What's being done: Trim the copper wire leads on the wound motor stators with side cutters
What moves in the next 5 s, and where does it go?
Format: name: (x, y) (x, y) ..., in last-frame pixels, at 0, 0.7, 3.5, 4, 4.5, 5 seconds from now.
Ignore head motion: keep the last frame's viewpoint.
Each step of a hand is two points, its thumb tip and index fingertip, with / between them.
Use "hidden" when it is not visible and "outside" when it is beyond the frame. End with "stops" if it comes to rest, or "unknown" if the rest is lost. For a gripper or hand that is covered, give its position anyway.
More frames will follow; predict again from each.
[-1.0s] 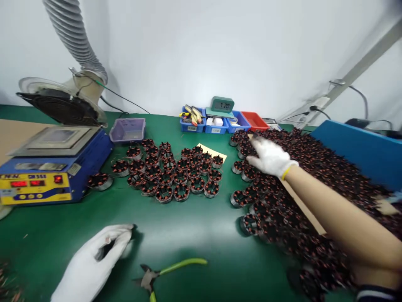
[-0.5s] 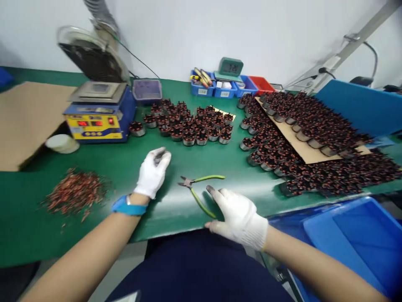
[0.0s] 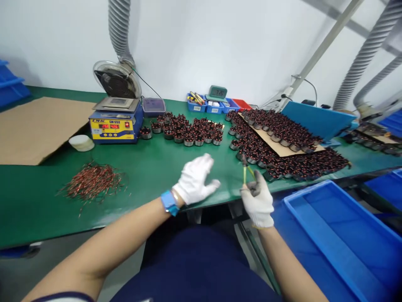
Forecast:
copper-wound motor stator: (188, 141) (188, 141) (187, 163) (193, 175) (195, 175) (196, 178)
left hand: (215, 179)/(210, 158) (192, 181)/(176, 163) (196, 162)/(190, 145) (197, 182)/(190, 152) (194, 180)/(190, 150) (198, 181)/(193, 168)
right hand: (242, 186)/(254, 171) (247, 180)/(252, 168) (268, 168)/(295, 157) (209, 183)/(209, 172) (207, 171)/(212, 177) (205, 180)/(203, 178)

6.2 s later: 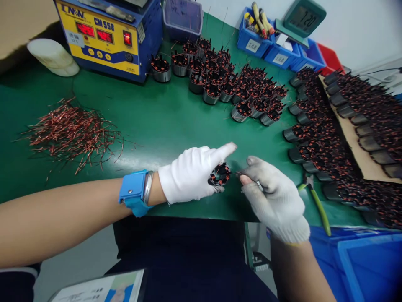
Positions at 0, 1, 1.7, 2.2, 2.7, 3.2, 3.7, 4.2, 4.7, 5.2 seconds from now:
copper-wound motor stator: (220, 174) (224, 181) (221, 180) (222, 181) (222, 181) (231, 179) (226, 180) (224, 177) (222, 175) (229, 176)
left hand: (222, 183)/(232, 146) (222, 176)/(225, 167) (224, 183)/(226, 164) (222, 182)/(224, 167) (227, 194)/(232, 161) (237, 187)/(237, 180) (223, 192)/(228, 198) (231, 192)/(230, 150) (225, 192)/(209, 162) (223, 185)/(208, 195)
right hand: (243, 180)/(237, 179) (237, 200)/(235, 195) (241, 196)/(241, 193) (234, 191)/(233, 185) (242, 171)/(241, 176) (243, 171)/(246, 178) (242, 172)/(242, 178) (242, 177)/(240, 180) (240, 186)/(242, 189) (240, 195)/(237, 202)

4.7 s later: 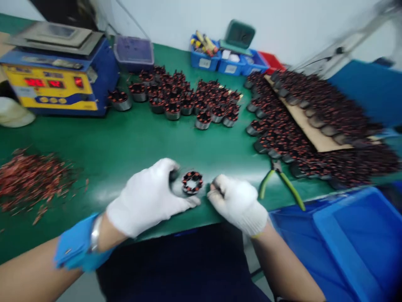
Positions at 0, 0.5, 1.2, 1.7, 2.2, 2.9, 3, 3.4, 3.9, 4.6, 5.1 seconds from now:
copper-wound motor stator: (192, 183) (196, 183) (190, 185) (192, 189) (192, 192) (193, 182) (193, 182) (194, 182) (192, 188) (195, 198) (189, 193)
left hand: (196, 198)/(179, 174) (191, 192)/(181, 206) (181, 201)/(174, 211) (187, 201)/(199, 162) (194, 195)/(194, 179) (184, 202)/(178, 204) (188, 201)/(190, 203) (182, 190)/(172, 201) (200, 201)/(199, 156) (205, 207)/(203, 160) (198, 210)/(178, 144)
right hand: (213, 188)/(217, 191) (209, 197)/(208, 205) (209, 193)/(205, 199) (206, 213)/(200, 213) (214, 212)/(211, 211) (209, 208)/(207, 208) (207, 208)/(205, 208) (205, 206)/(205, 207) (208, 203)/(212, 206) (213, 185)/(214, 184) (199, 189)/(194, 181)

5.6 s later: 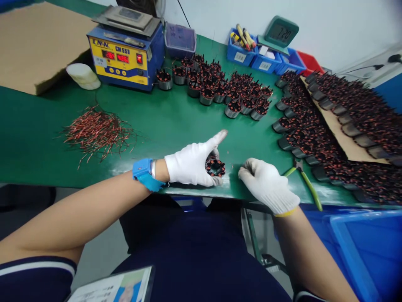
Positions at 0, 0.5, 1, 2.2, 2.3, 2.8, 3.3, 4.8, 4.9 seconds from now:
copper-wound motor stator: (215, 168) (216, 170) (216, 173) (222, 173) (222, 172) (222, 173) (223, 171) (238, 210) (236, 208)
left hand: (219, 182)/(224, 131) (217, 183)/(225, 134) (215, 153)/(214, 155) (233, 185)/(228, 167) (232, 184)/(228, 168) (227, 177)/(227, 174) (225, 175)/(230, 169) (232, 192)/(230, 202) (238, 188)/(237, 207)
right hand: (244, 167)/(245, 173) (228, 177)/(223, 173) (229, 178)/(228, 184) (244, 178)/(245, 186) (243, 170)/(244, 177) (240, 171)/(237, 149) (227, 174)/(231, 181) (256, 216)/(256, 228) (254, 217)/(256, 228)

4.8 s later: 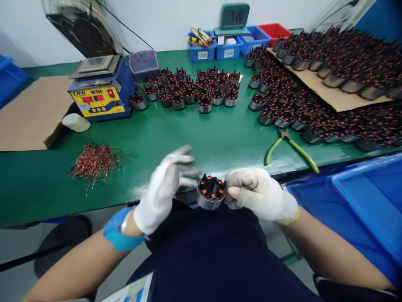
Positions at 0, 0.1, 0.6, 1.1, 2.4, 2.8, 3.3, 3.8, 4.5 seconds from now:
green-handled side cutters: (284, 137) (284, 137) (284, 137) (284, 137) (247, 146) (219, 158) (215, 157) (217, 149) (217, 149)
copper-wound motor stator: (211, 191) (210, 190) (208, 190) (202, 164) (194, 151) (196, 149) (195, 149) (180, 150) hidden
left hand: (192, 176)/(204, 186) (200, 171)/(216, 190) (217, 209)/(217, 181) (211, 173)/(209, 152) (200, 153)/(202, 158) (203, 150)/(205, 154) (200, 151)/(201, 155) (173, 117)/(175, 120) (192, 122)/(181, 111)
right hand: (226, 191)/(232, 202) (227, 193)/(233, 203) (220, 192)/(229, 203) (219, 173)/(215, 155) (254, 160)/(254, 138) (224, 180)/(212, 159) (221, 171)/(210, 161) (180, 168)/(181, 155) (336, 79)/(348, 70)

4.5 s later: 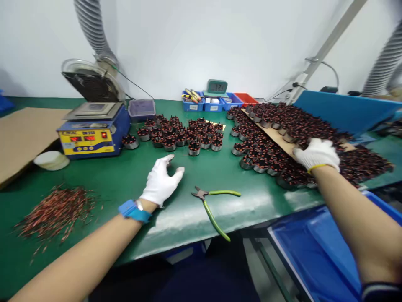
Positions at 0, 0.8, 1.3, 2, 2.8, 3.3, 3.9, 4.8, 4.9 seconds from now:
green-handled side cutters: (202, 195) (212, 188) (215, 184) stops
copper-wound motor stator: (194, 148) (179, 199) (178, 203) (175, 199) (176, 203) (176, 205) (175, 205) (178, 207) (178, 207)
left hand: (182, 168)/(172, 156) (190, 220)/(174, 178) (177, 220)/(184, 186) (181, 212)/(177, 174) (179, 214)/(177, 175) (178, 216)/(179, 183) (178, 218)/(174, 196) (180, 221)/(179, 199) (180, 219)/(179, 199)
right hand: (290, 144)/(297, 137) (209, 205)/(211, 181) (184, 218)/(183, 215) (199, 193)/(203, 199) (188, 194)/(191, 197) (187, 195)/(190, 197) (193, 201)/(202, 211) (190, 212)/(195, 218) (191, 210)/(195, 215)

